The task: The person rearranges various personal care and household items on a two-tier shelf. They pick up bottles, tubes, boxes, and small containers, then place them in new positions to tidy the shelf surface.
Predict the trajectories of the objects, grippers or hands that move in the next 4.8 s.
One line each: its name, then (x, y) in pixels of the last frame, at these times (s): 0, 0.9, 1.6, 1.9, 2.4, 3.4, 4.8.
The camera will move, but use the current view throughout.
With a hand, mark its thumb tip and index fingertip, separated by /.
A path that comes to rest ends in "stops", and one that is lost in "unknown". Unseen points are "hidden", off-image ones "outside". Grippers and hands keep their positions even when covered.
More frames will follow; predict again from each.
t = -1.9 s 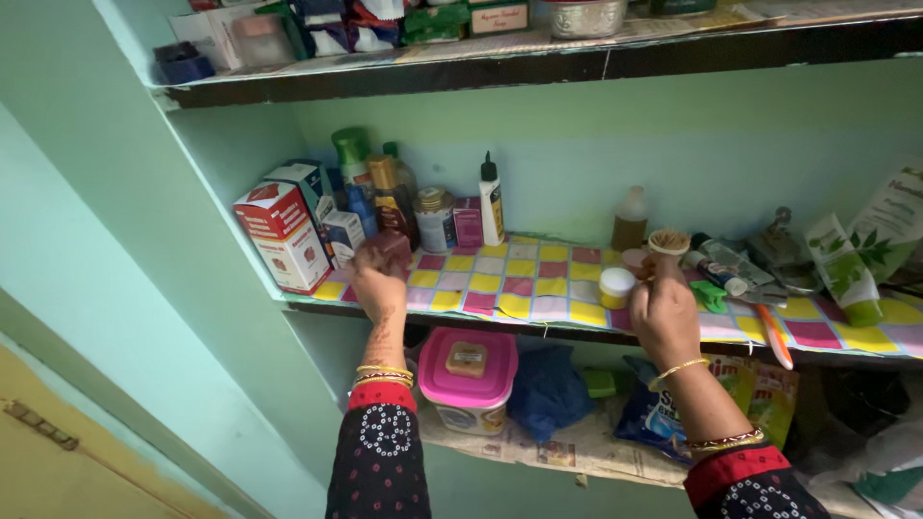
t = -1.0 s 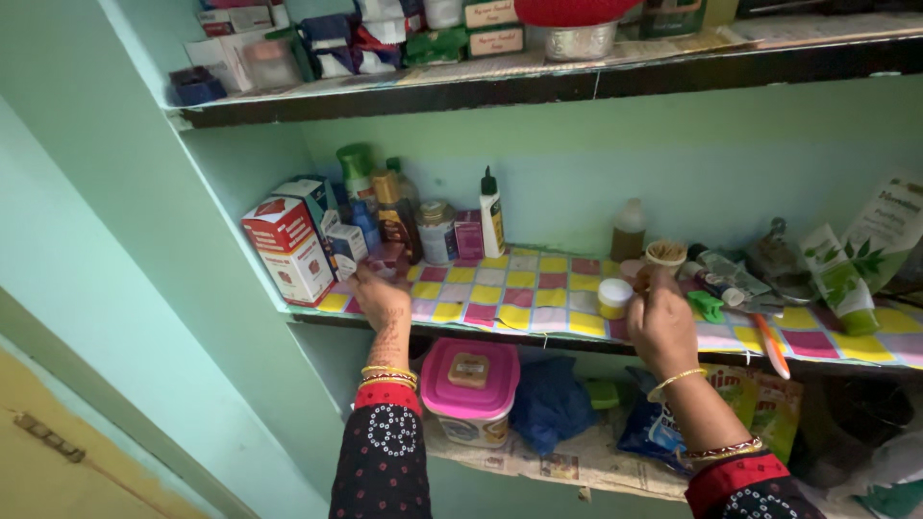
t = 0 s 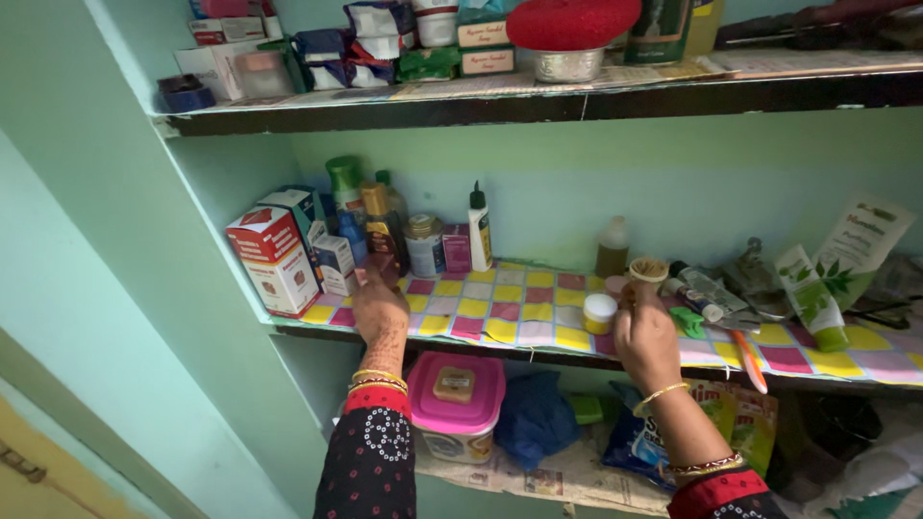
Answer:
left hand: (396, 288)/(374, 266) (453, 289)/(480, 266) (527, 274)/(519, 295) (522, 274)/(515, 295) (522, 276)/(508, 285) (431, 265)/(480, 286) (597, 313)/(573, 280)
right hand: (626, 307)/(626, 289) (626, 305)/(624, 291) (623, 304)/(615, 286) (621, 304)/(614, 286) (612, 308)/(617, 283) (587, 315)/(609, 279) (617, 306)/(627, 286)

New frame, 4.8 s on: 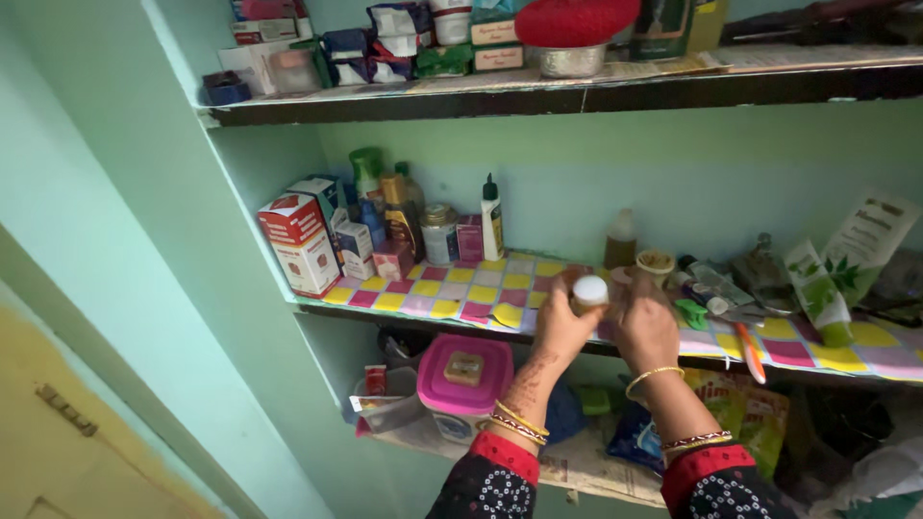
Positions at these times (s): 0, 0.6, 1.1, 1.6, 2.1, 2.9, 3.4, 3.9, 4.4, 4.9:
yellow jar with white lid: (588, 296) (364, 261) (388, 242) stops
left hand: (601, 304)/(578, 272) (382, 262)/(348, 252) (392, 247)/(368, 234) (395, 263)/(392, 254) (396, 272)/(382, 261) (406, 260)/(375, 259) (413, 266)/(405, 250) (419, 269)/(408, 255) (417, 269)/(401, 251) (419, 270)/(399, 250)

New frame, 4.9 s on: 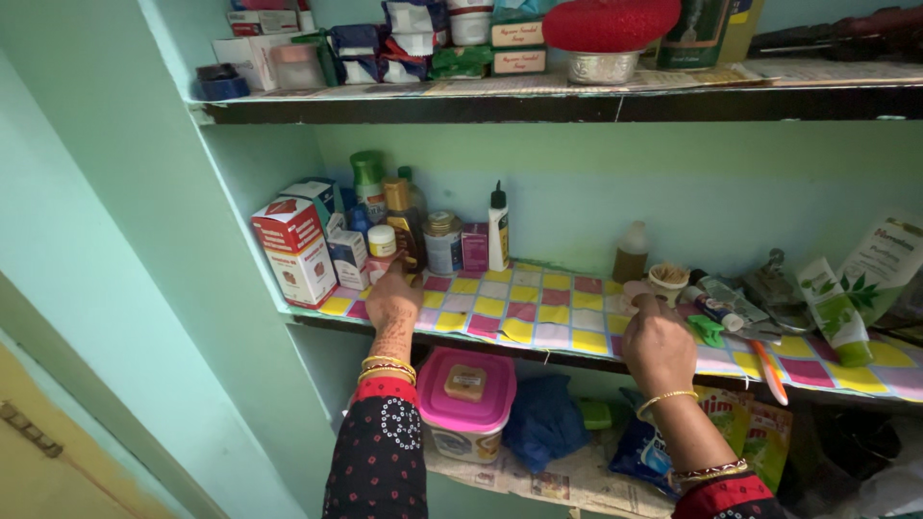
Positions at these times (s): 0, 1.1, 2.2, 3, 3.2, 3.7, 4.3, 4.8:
small round pink jar: (636, 291) (636, 291) (636, 291) (636, 291) (636, 291) (612, 308) (451, 296) (349, 289)
left hand: (421, 276)/(401, 253) (415, 264)/(410, 281) (418, 267)/(412, 279) (579, 292)/(568, 268) (597, 288)/(585, 270) (611, 309)/(603, 276) (573, 293)/(552, 250) (365, 286)/(339, 277)
right hand: (640, 313)/(637, 301) (644, 311)/(649, 284) (645, 316)/(638, 297) (636, 315)/(647, 290) (632, 311)/(643, 286) (616, 309)/(633, 316) (625, 310)/(634, 318) (628, 310)/(636, 318)

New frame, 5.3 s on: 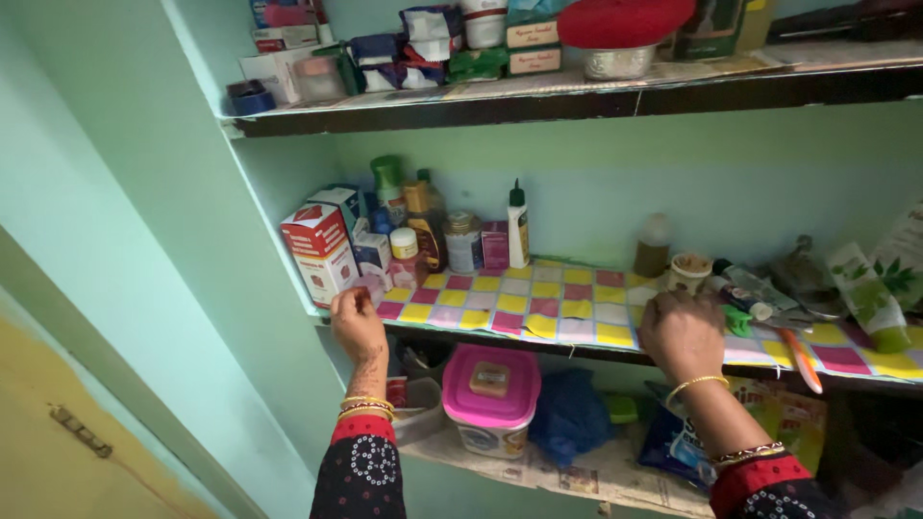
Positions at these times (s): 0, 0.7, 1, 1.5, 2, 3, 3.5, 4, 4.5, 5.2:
translucent bottle of brown oil: (652, 247) (652, 247) (652, 247) (652, 247) (653, 251) (592, 246) (451, 267) (441, 263) (432, 263) (432, 263)
small cup of cotton swabs: (689, 274) (689, 274) (689, 274) (689, 274) (689, 274) (689, 274) (689, 274) (689, 274) (675, 277) (655, 282)
left hand: (364, 295)/(360, 291) (345, 289)/(341, 287) (517, 262)/(516, 293) (581, 291)/(576, 299) (573, 285)/(564, 303) (579, 286)/(572, 295) (572, 285)/(566, 294) (573, 291)/(570, 298) (571, 293)/(568, 297) (571, 291)/(561, 300)
right hand: (651, 303)/(659, 309) (650, 301)/(657, 309) (650, 302)/(656, 307) (649, 305)/(655, 308) (664, 238)/(665, 232) (593, 215)/(598, 207) (443, 242)/(447, 235) (430, 234)/(431, 222) (613, 280)/(633, 252) (639, 276)/(682, 234)

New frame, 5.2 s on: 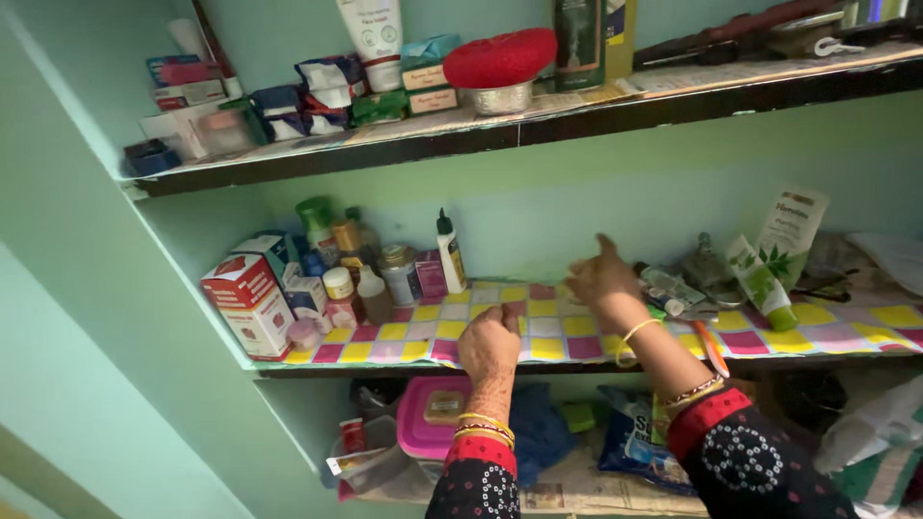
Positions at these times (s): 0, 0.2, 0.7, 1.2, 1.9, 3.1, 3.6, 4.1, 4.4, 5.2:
small cup of cotton swabs: (583, 285) (548, 305) (540, 313) (540, 313) (531, 307) (329, 324) stops
left hand: (507, 306)/(500, 315) (493, 299)/(491, 304) (492, 302)/(491, 302) (519, 304)/(500, 291) (546, 321)/(518, 287) (340, 330)/(314, 322) (344, 339)/(300, 321) (494, 302)/(484, 279) (509, 304)/(498, 285) (513, 308)/(511, 312)
right hand: (568, 282)/(601, 238) (537, 307)/(563, 252) (589, 308)/(596, 275) (591, 309)/(588, 297) (590, 313)/(587, 300) (587, 308)/(583, 299) (587, 310)/(585, 304) (586, 313)/(584, 305) (563, 313)/(569, 272) (567, 317)/(568, 301)

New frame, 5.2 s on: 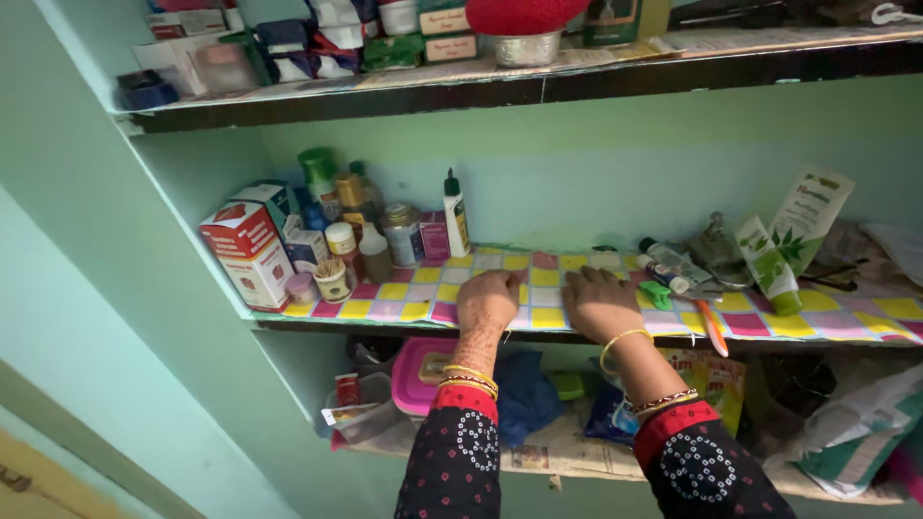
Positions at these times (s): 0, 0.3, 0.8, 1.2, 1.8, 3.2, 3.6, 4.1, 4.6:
small dark bottle with white cap: (666, 275) (666, 275) (666, 275) (666, 275) (654, 268) (546, 277) (530, 279) (353, 276) (356, 268)
left hand: (514, 278)/(512, 281) (516, 275)/(510, 282) (514, 274)/(510, 280) (518, 274)/(511, 279) (513, 273)/(507, 274) (545, 293)/(535, 279) (534, 285)/(520, 269) (365, 279)/(352, 271) (370, 281)/(355, 281)
right hand: (568, 291)/(570, 274) (570, 291)/(571, 276) (569, 291)/(572, 275) (570, 291)/(573, 278) (635, 283)/(662, 271) (547, 295)/(557, 275) (535, 301)/(545, 275) (525, 311)/(538, 280) (529, 313)/(538, 284)

